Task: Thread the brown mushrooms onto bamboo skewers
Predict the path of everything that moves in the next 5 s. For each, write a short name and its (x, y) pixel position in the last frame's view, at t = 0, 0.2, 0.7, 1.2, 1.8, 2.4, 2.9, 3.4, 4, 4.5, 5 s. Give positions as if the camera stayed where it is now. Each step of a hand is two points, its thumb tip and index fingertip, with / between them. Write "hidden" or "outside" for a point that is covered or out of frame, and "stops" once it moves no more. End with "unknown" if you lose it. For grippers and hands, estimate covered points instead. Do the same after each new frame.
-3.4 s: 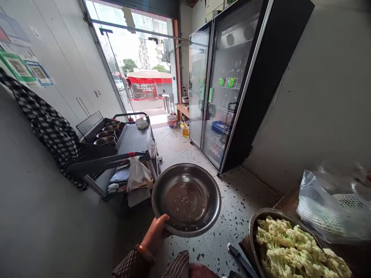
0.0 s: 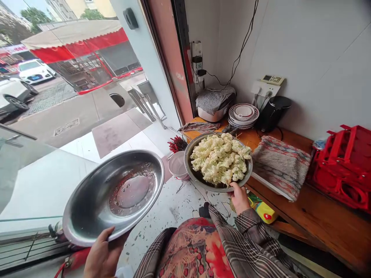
empty steel basin: (115, 197) (122, 176) (144, 135) (196, 132) (263, 145) (354, 171) (362, 153) (369, 138) stops
steel bowl of cauliflower skewers: (219, 161) (218, 155) (218, 141) stops
left hand: (121, 225)/(125, 213) (127, 205)/(130, 196) (143, 152)/(145, 150) (177, 142)/(179, 138) (227, 131)/(229, 133) (203, 123)/(204, 126) (201, 126)/(201, 130) (193, 124)/(193, 127) (194, 129)/(193, 124) (190, 128)/(190, 125) (189, 117)/(188, 119)

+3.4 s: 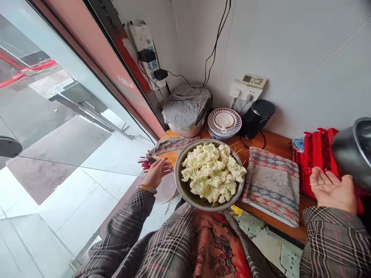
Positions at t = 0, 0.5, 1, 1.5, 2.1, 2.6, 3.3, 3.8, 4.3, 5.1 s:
gray patterned towel: (173, 144) (175, 144) (173, 142) (174, 143) (147, 153) (151, 155) (128, 150) (117, 159) (165, 145) (221, 155)
left hand: (168, 158)/(169, 159) (170, 151)/(168, 144) (165, 150)/(164, 146) (160, 142)/(159, 143) (141, 130)/(142, 136) (129, 153)/(134, 149) (102, 134)/(106, 143) unknown
right hand: (348, 178)/(329, 171) (264, 182)/(265, 179) (237, 169)/(238, 166) (215, 163)/(216, 161) (162, 160)/(160, 155) (173, 143)/(172, 144) (157, 145)/(155, 143) (158, 156)/(154, 157) (206, 133)/(201, 132) (257, 147)/(250, 145)

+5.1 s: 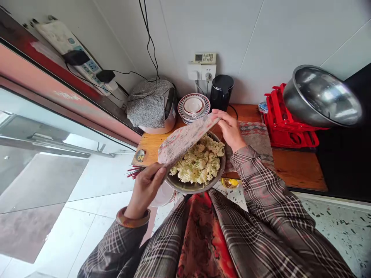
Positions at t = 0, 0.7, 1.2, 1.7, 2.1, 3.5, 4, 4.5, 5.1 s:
empty steel basin: (322, 97) (322, 97) (322, 97) (322, 97) (322, 97) hidden hidden outside outside
gray patterned towel: (187, 139) (198, 159) (193, 165) (188, 160) (190, 158) (192, 175) hidden hidden hidden
left hand: (171, 169)/(173, 175) (175, 163)/(175, 157) (166, 163)/(167, 163) (156, 162)/(158, 163) (173, 162)/(169, 152) (157, 219)/(144, 207) outside outside outside
right hand: (218, 121)/(213, 121) (215, 149)/(212, 140) (191, 132)/(188, 131) (186, 129)/(183, 130) (185, 142)/(182, 135) unknown

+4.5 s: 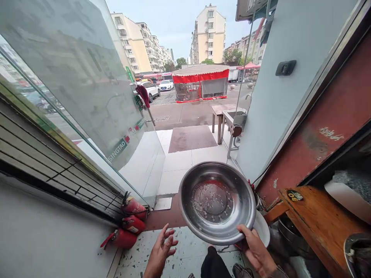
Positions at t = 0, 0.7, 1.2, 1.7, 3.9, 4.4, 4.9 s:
empty steel basin: (217, 202) (187, 149) (192, 125) (199, 111) (234, 104) (237, 107) (237, 106)
left hand: (169, 232)/(168, 226) (181, 157)/(181, 160) (186, 129)/(185, 130) (197, 113)/(196, 113) (229, 102)/(230, 103) unknown
right hand: (237, 227)/(237, 225) (202, 150)/(203, 150) (203, 125)/(203, 130) (219, 115)/(219, 119) (243, 98)/(242, 100) (239, 103)/(242, 106) (234, 110)/(234, 112)

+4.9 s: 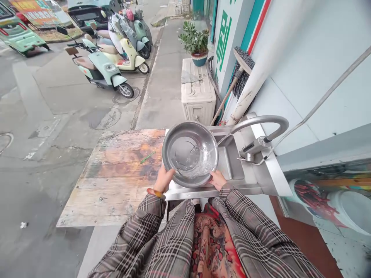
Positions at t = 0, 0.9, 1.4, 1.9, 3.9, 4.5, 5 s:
empty steel basin: (190, 154) (205, 160) (199, 159) (203, 156) (195, 151) (198, 161) (188, 160)
right hand: (207, 168)/(207, 170) (188, 175)/(183, 168) (213, 155)/(209, 150) (224, 149)/(229, 136) (227, 155)/(227, 152) (239, 151)/(234, 147) (241, 164)/(237, 162)

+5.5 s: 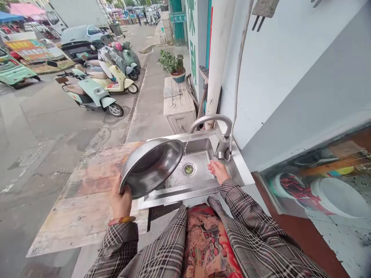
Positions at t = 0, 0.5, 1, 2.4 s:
empty steel basin: (152, 167) (145, 167) (139, 167) (143, 168)
right hand: (210, 161)/(210, 161) (213, 150)/(209, 151) (211, 148)/(210, 148) (210, 153)/(206, 156)

